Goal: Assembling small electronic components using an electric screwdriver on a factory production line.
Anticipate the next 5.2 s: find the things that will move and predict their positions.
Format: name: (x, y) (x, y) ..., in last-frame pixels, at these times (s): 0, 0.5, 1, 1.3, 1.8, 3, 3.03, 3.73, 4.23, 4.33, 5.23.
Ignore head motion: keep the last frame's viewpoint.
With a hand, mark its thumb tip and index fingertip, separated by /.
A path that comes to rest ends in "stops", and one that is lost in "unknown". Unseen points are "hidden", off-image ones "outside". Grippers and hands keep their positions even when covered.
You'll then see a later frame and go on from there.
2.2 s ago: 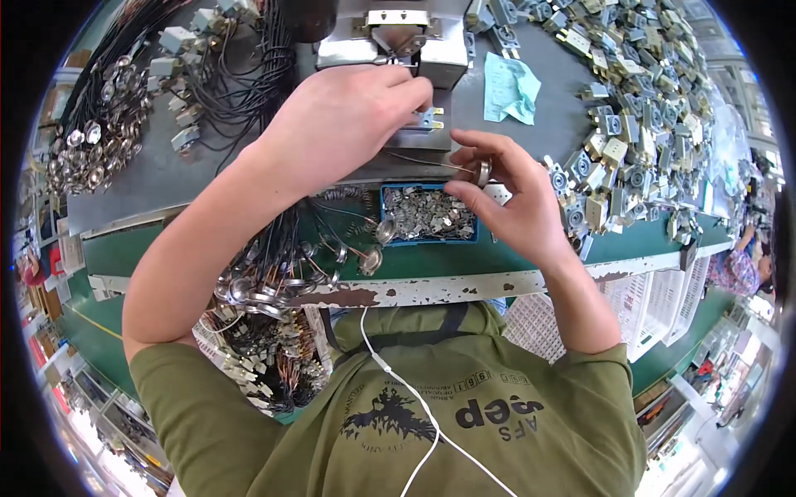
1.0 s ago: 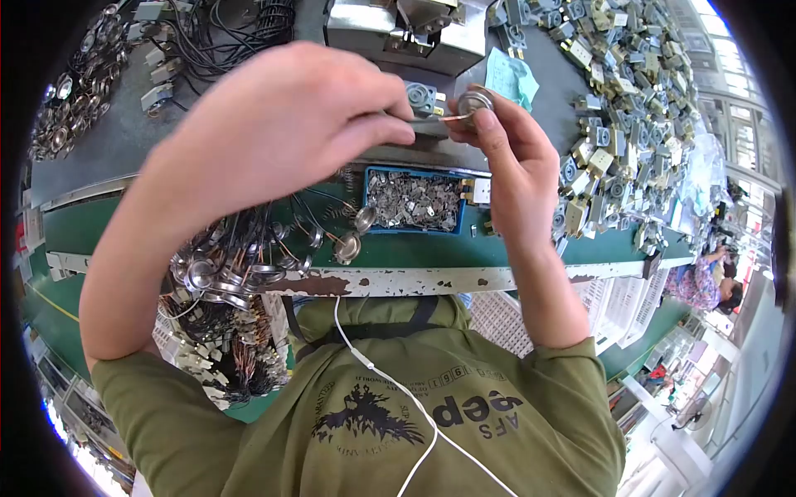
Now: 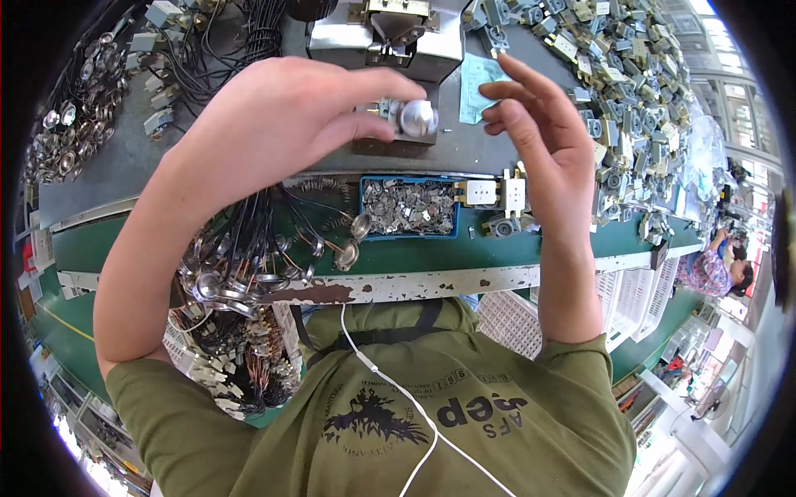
black electric screwdriver: (311, 7) (311, 7) outside outside outside (597, 30) (597, 30) (569, 25) (563, 61) (554, 48) outside
round metal capsule with black lead: (418, 118) (397, 105) stops
left hand: (366, 130)/(419, 94) (373, 116)/(389, 91) (372, 124)/(390, 97) (374, 122)/(393, 95) (378, 121)/(393, 97) (375, 116)/(388, 91) (376, 116)/(389, 90) (378, 115)/(394, 91) (398, 159)/(415, 149) (397, 208)/(400, 209) (398, 206)/(411, 192)
right hand: (503, 108)/(495, 61) outside unknown

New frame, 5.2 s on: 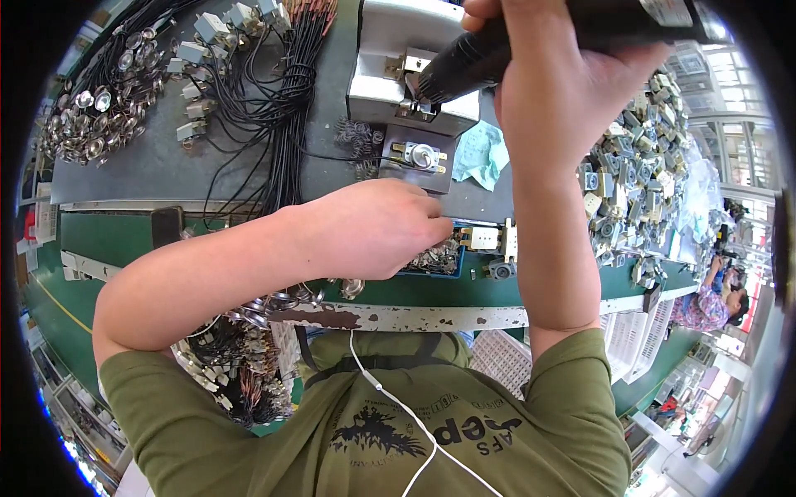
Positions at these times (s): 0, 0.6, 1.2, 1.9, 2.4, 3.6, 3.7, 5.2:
black electric screwdriver: (572, 25) (464, 53) (516, 36) (559, 69) (502, 71) (540, 78) (526, 80) (526, 80)
crumpled light blue paper: (480, 154) (480, 154) (480, 154) (480, 154) (480, 154) (480, 154) (480, 154) (713, 218)
grey thermostat housing with brass terminals: (419, 157) (419, 157) (423, 160) (425, 159) (426, 162) (411, 179) (412, 180) (398, 175)
round metal capsule with black lead: (422, 155) (422, 155) (424, 157) (423, 155) (423, 160) (407, 176) stops
left hand: (411, 246)/(423, 235) (392, 156)/(387, 147) (393, 168)/(383, 159) (400, 171)/(393, 160) (392, 169)/(389, 160) (398, 187)/(416, 166) (396, 189)/(414, 168) (376, 191)/(406, 165)
right hand: outside outside outside outside (417, 33)/outside (566, 81)/(653, 75) (567, 108)/(643, 93) (694, 201)/(715, 208)

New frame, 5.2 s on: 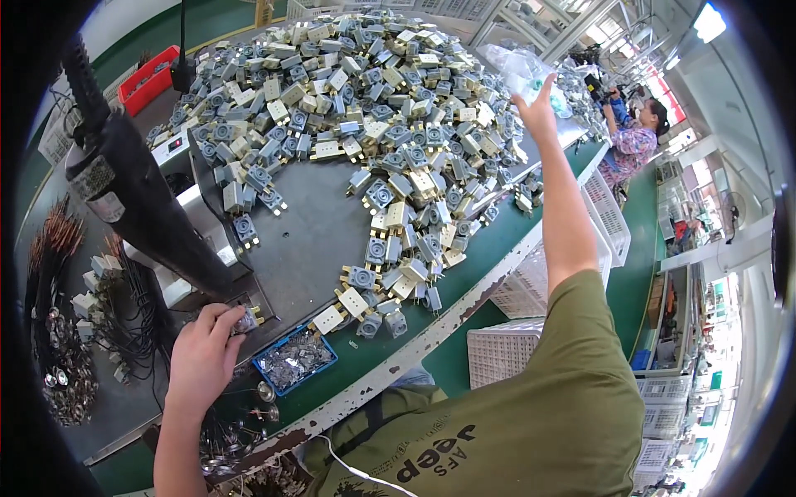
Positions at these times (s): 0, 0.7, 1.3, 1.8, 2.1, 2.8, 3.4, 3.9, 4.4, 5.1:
grey thermostat housing with brass terminals: (245, 321) (241, 315) (89, 356) (137, 396) stops
grey thermostat housing with brass terminals: (245, 231) (245, 231) (274, 211) (295, 198) (297, 238) (257, 309) (240, 302) stops
round metal capsule with black lead: (265, 391) (265, 391) (265, 391) (265, 391) (265, 391) (265, 391) (280, 362) (295, 334) (298, 342) (273, 314)
small coil spring: hidden hidden hidden hidden (217, 333) (169, 311) (146, 308) hidden hidden hidden
left hand: (237, 344)/(237, 315) (229, 338)/(229, 314) (95, 372)/(78, 351) (218, 346)/(210, 333) (216, 340)/(209, 331) (180, 320)/(176, 306) (152, 319)/(146, 298) (179, 324)/(175, 307) (233, 311)/(226, 303) (228, 349)/(228, 337)
right hand: (515, 97)/(539, 81) (357, 192)/(340, 185) (300, 219)/(286, 202) (298, 207)/(290, 188) (312, 244)/(288, 221) (274, 312)/(247, 300) (282, 394)/(265, 383) (273, 324)/(287, 332) (281, 354)/(267, 340) (276, 326)/(259, 310)

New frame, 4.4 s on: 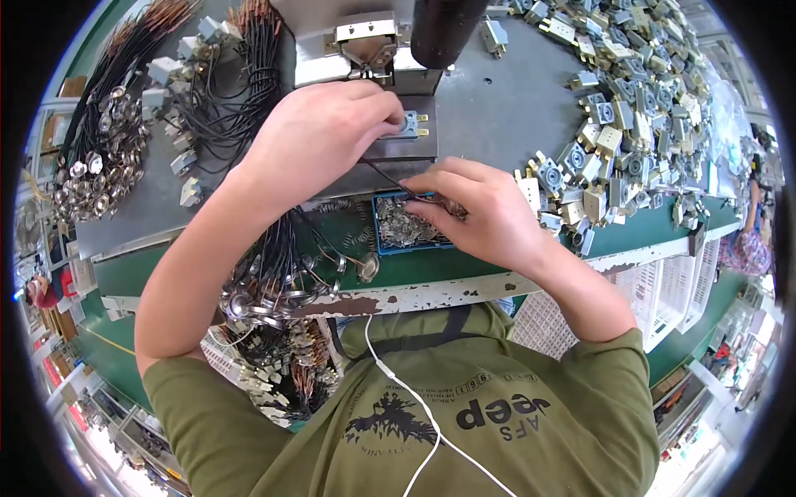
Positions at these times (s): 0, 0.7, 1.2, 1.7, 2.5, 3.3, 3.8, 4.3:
black electric screwdriver: (445, 27) (445, 27) (445, 27) (445, 27) (445, 27) (445, 27) (445, 27) (579, 6)
round metal capsule with black lead: (450, 205) (451, 158) (430, 141) (379, 171) (405, 155) (388, 194) (395, 125) (396, 123)
left hand: (386, 130)/(383, 117) (362, 172)/(369, 158) (351, 168)/(353, 150) (337, 192)/(333, 177) (360, 178)/(344, 166) (366, 208)/(394, 175) (379, 140)/(398, 112) (388, 140)/(393, 113)
right hand: (417, 209)/(411, 184) (443, 174)/(423, 144) (436, 140)/(413, 117) (394, 178)/(391, 172) (409, 176)/(394, 129) (433, 160)/(427, 96) unknown

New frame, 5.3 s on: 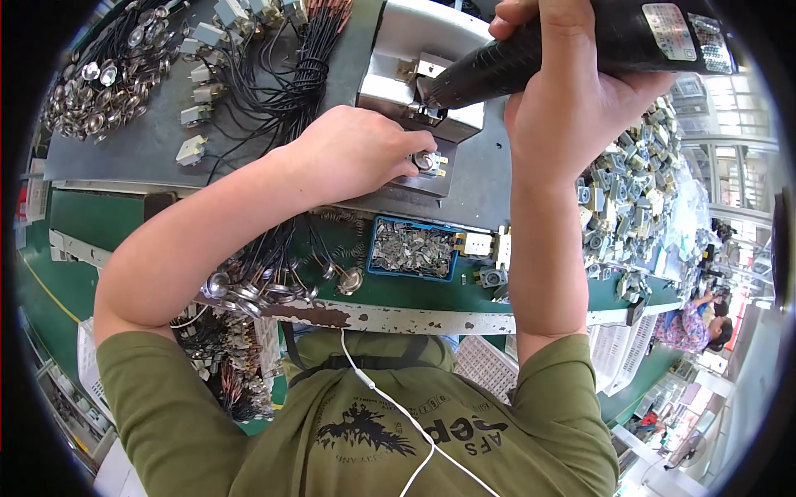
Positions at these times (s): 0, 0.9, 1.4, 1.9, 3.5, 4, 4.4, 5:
black electric screwdriver: (591, 46) (535, 79) (583, 113) (579, 112) (589, 164) (633, 75) (605, 53) (564, 78)
left hand: (408, 171)/(418, 149) (408, 174)/(423, 145) (410, 169)/(415, 144) (412, 171)/(420, 144) (414, 251)/(417, 247) (421, 263)/(429, 254) (422, 264)/(432, 258) (401, 176)/(410, 170)
right hand: outside outside (546, 42)/(557, 42) (517, 56)/(553, 47) (614, 102)/(644, 87) (646, 35)/(663, 30) outside/(613, 4) outside

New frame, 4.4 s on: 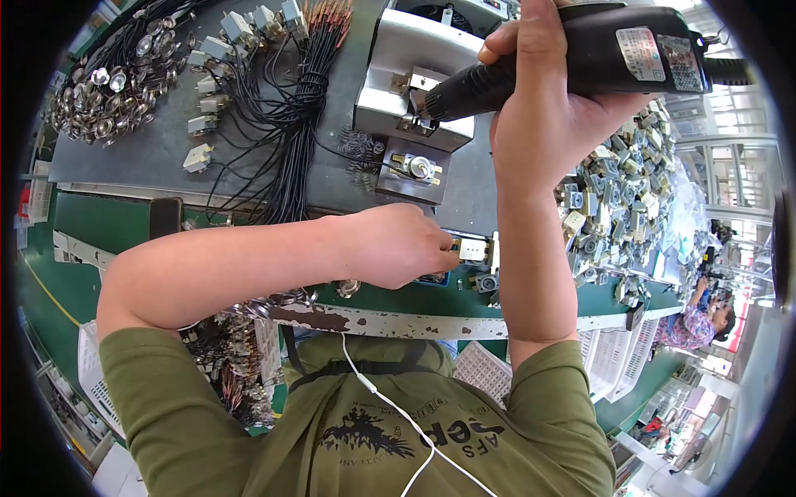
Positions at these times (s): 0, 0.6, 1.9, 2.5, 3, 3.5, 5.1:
black electric screwdriver: (585, 60) (541, 81) (463, 84) (460, 105) (593, 80) (456, 88) (456, 88)
grey thermostat housing with brass terminals: (417, 169) (417, 169) (421, 171) (420, 171) (430, 186) outside hidden
round metal capsule with black lead: (420, 166) hidden (417, 168) (417, 168) (428, 184) hidden hidden
left hand: (420, 270)/(429, 264) (398, 184)/(406, 178) (389, 176)/(387, 168) (394, 175)/(387, 156) (402, 195)/(425, 179) (293, 35)/(306, 6) (343, 165)/(357, 151)
right hand: (529, 6)/(591, 11) (503, 4)/outside (442, 39)/outside (410, 53)/outside (556, 51)/(593, 22) (645, 121)/(658, 95) (422, 185)/(422, 161)

